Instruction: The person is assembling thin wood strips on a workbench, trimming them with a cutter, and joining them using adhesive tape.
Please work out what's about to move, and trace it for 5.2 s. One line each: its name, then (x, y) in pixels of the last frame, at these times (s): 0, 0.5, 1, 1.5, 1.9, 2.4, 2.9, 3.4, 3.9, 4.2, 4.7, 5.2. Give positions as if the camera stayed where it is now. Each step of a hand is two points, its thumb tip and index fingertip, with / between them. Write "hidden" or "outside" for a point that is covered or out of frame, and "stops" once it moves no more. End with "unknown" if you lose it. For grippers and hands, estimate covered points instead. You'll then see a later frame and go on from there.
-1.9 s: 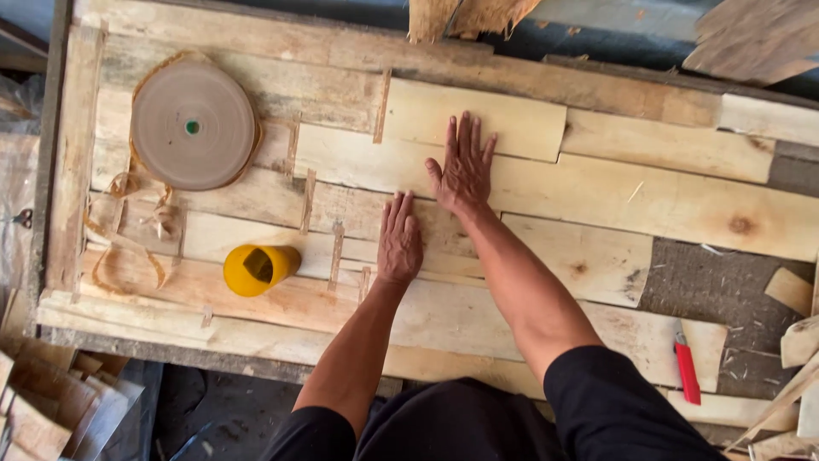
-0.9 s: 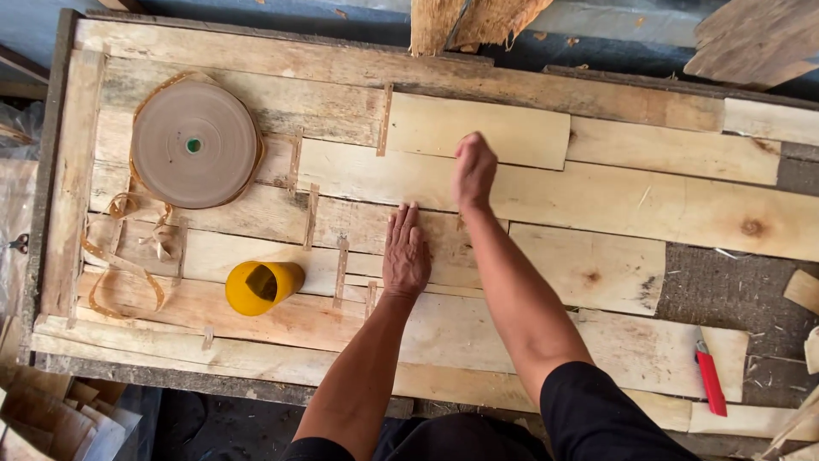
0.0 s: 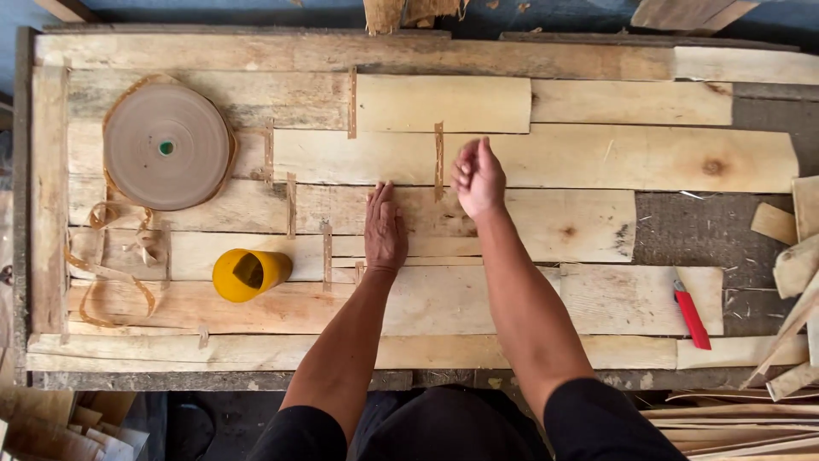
left hand: (396, 206)/(396, 202) (437, 300)/(439, 295) (449, 331)/(446, 330) (449, 325)/(446, 323) (465, 303)/(457, 284) (482, 287)/(472, 240) (478, 297)/(462, 250) (466, 292)/(443, 249) stops
right hand: (485, 135)/(470, 155) (440, 309)/(443, 282) (454, 328)/(454, 320) (459, 318)/(456, 320) (504, 251)/(505, 251) (498, 201)/(499, 202) (459, 188)/(463, 187) (434, 184)/(437, 184) (385, 181)/(387, 177) stops

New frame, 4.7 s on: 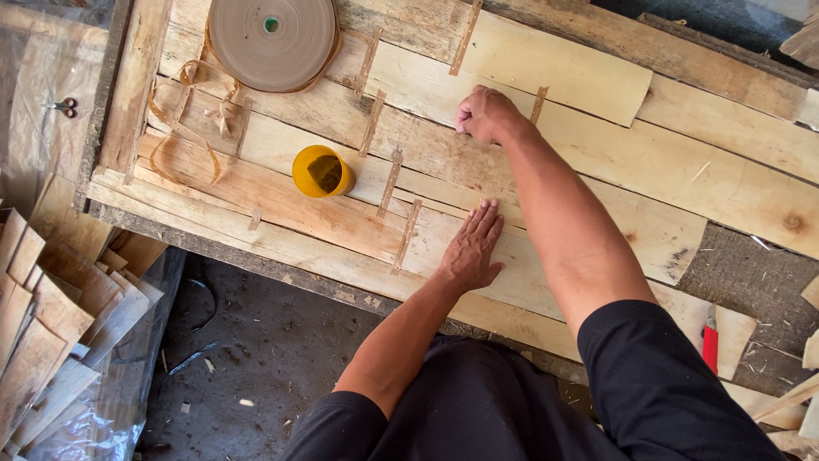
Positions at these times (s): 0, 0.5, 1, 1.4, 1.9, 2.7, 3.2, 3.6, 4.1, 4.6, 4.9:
red utility knife: (710, 343) (710, 343) (710, 343) (710, 343) (710, 343) (710, 343) (710, 343) (710, 343) (686, 322) (688, 343) (809, 402)
left hand: (503, 267)/(499, 216) (502, 269)/(499, 218) (502, 272)/(500, 219) (503, 267)/(500, 217) (465, 217)/(456, 190) (467, 241)/(457, 193) (517, 279)/(524, 236) (542, 330)/(554, 286) (522, 347)/(518, 302) (521, 349)/(518, 302) (571, 356)/(564, 310)
right hand: (461, 134)/(464, 131) (462, 135)/(466, 132) (465, 132)/(468, 128) (467, 132)/(470, 130) (469, 143)/(471, 136) (496, 248)/(534, 222) (552, 360)/(593, 350) (666, 375)/(724, 383) (678, 347)/(711, 337) (700, 368)/(704, 361) (789, 404)/(783, 405)

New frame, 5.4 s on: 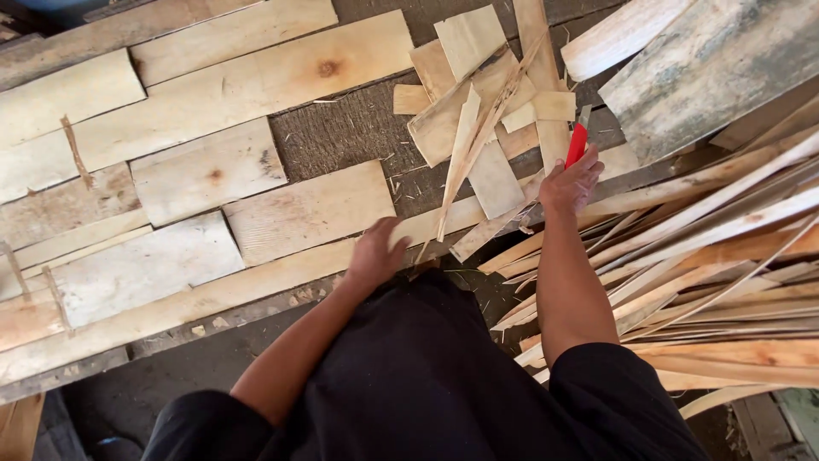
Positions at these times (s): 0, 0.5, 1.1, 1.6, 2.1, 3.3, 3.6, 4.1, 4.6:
red utility knife: (577, 141) (594, 155) stops
bunch of thin pointed wood slivers: (470, 138) (502, 129) (512, 151) (360, 168) (233, 428) (298, 330) hidden hidden hidden
wide stained veneer piece: (450, 118) (450, 118) (450, 118) (450, 118) (513, 124) (552, 127) (604, 108) (534, 110) (559, 66)
pale veneer piece with jagged end: (471, 38) (471, 38) (471, 38) (471, 38) (471, 38) (471, 38) (471, 38) (471, 38) (541, 54)
tan rectangular veneer slat: (434, 70) (434, 70) (434, 70) (434, 70) (434, 70) (434, 70) (434, 70) (434, 70) (552, 81)
left hand: (408, 238)/(399, 219) (481, 190)/(458, 178) (483, 183)/(477, 175) (365, 214)/(374, 215) (266, 414)/(277, 403) (301, 323)/(304, 316) (297, 318)/(306, 308) (271, 332)/(276, 338) (267, 305)/(255, 313)
right hand: (559, 163)/(598, 145) (539, 153)/(555, 133) (505, 143)/(509, 133) (452, 156)/(453, 127) (486, 148)/(467, 133) (554, 151)/(580, 120) (591, 155)/(618, 120) (480, 172)/(528, 132) (563, 130)/(574, 122)

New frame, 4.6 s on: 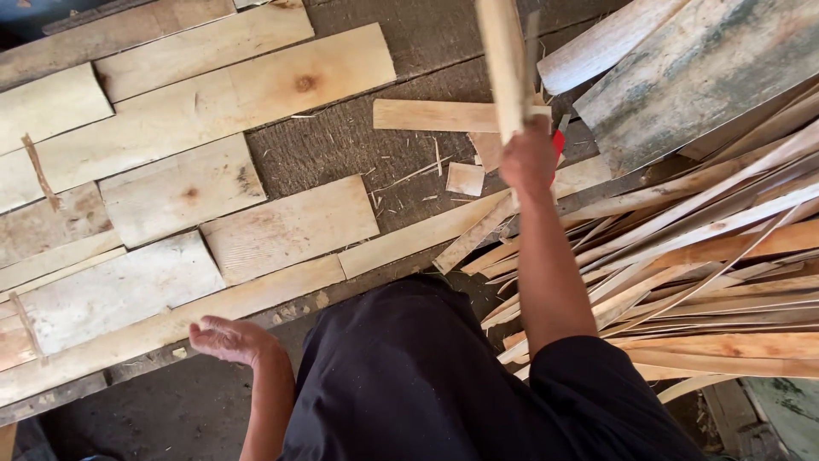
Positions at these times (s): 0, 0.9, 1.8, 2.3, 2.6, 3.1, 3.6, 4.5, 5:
wide stained veneer piece: (505, 64) (453, 111) (297, 177) (199, 258) (163, 269) (175, 260) (192, 244) (200, 298) (170, 316)
pale veneer piece with jagged end: (499, 45) (464, 229) hidden hidden hidden hidden hidden hidden hidden
tan rectangular veneer slat: (508, 77) (523, 146) (347, 190) (233, 228) (205, 255) (211, 253) (229, 240) (238, 291) (201, 301)
short narrow wood strip: (454, 117) (454, 117) (454, 117) (454, 129) (454, 158) (522, 156) (529, 119) (459, 105) (215, 194)
long narrow wood strip: (503, 59) (503, 59) (503, 59) (503, 59) (503, 59) (503, 59) (521, 64) (443, 84) (179, 158)
left hand: (200, 321)/(192, 326) (455, 196)/(448, 185) (367, 214)/(357, 199) (258, 242)/(245, 236) (230, 265)/(219, 260) (232, 263)/(219, 256) (249, 256)/(233, 246) (247, 297)/(236, 293) (217, 315)/(209, 306)
right hand: (514, 134)/(528, 124) (515, 200)/(511, 181) (375, 227)/(389, 161) (457, 149)/(457, 102) (473, 166)/(453, 143) (523, 162)/(535, 123) (519, 165)/(564, 123) (480, 157)/(472, 116) (256, 218)/(248, 173)

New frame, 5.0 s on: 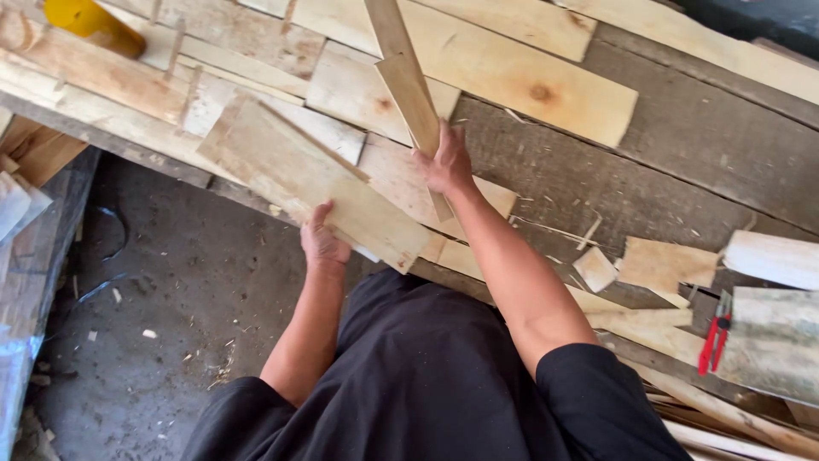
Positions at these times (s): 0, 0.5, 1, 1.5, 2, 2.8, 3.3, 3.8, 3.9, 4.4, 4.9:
wide stained veneer piece: (288, 173) (324, 130) (404, 105) (438, 164) (416, 136) stops
tan rectangular veneer slat: (326, 183) (361, 141) (462, 130) (649, 130) (749, 86) (643, 107) (627, 88) (645, 92) (657, 102) (665, 142) (637, 96)
short narrow wood strip: (413, 115) (374, 109) stops
long narrow wood strip: (403, 64) (361, 18) stops
left hand: (329, 204)/(324, 191) (365, 167)/(366, 156) (440, 156)/(455, 152) (458, 213)/(458, 235) (533, 173)/(529, 180) (532, 77)/(535, 63) (530, 95)/(534, 64) (532, 90)/(534, 62) (530, 87)/(532, 64) (535, 79)/(543, 58) (530, 78)/(538, 62)
right hand: (414, 154)/(438, 116) (439, 142)/(447, 121) (479, 222)/(518, 168) (655, 202)/(704, 146) (658, 159)/(695, 109) (636, 128)/(631, 130) (623, 104)/(617, 104) (639, 108)/(636, 109) (659, 120)/(658, 116) (689, 141)/(684, 132) (621, 133)/(658, 74)

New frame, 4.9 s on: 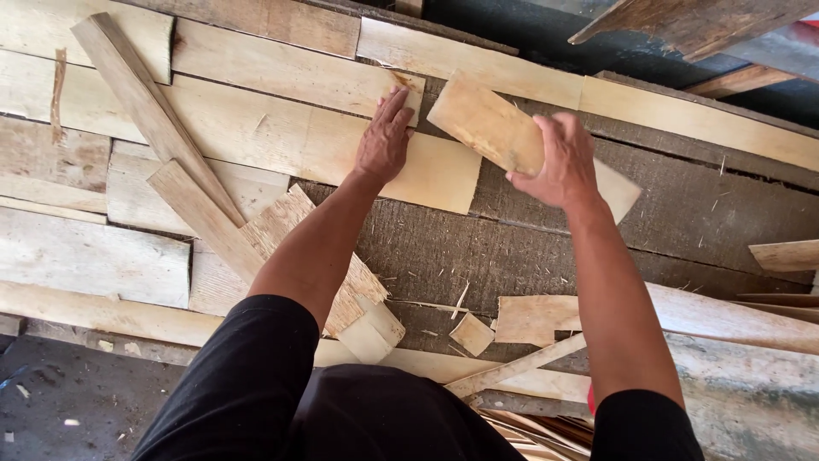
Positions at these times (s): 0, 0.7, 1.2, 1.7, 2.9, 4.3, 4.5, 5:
tan rectangular veneer slat: (525, 143) (520, 119) (516, 129) (519, 128) (517, 127) (546, 165) stops
short narrow wood strip: (207, 220) (207, 220) (207, 220) (207, 220) (207, 220) (207, 220) (207, 220) (236, 255)
notched tan veneer scrap: (537, 318) (537, 318) (537, 318) (537, 318) (537, 318) (549, 360) (547, 365) (498, 386)
left hand: (407, 130)/(412, 110) (402, 125)/(418, 109) (411, 134)/(414, 116) (411, 132)/(413, 119) (413, 131)/(412, 112) (385, 303)/(383, 279) (354, 310)/(333, 282) (321, 268)/(266, 223)
right hand: (513, 186)/(544, 117) (508, 163)/(515, 92) (576, 163)/(618, 155) (569, 160)/(606, 148) (569, 160)/(604, 149) (546, 351)/(564, 297) (541, 352)/(569, 299) (496, 362)/(519, 304)

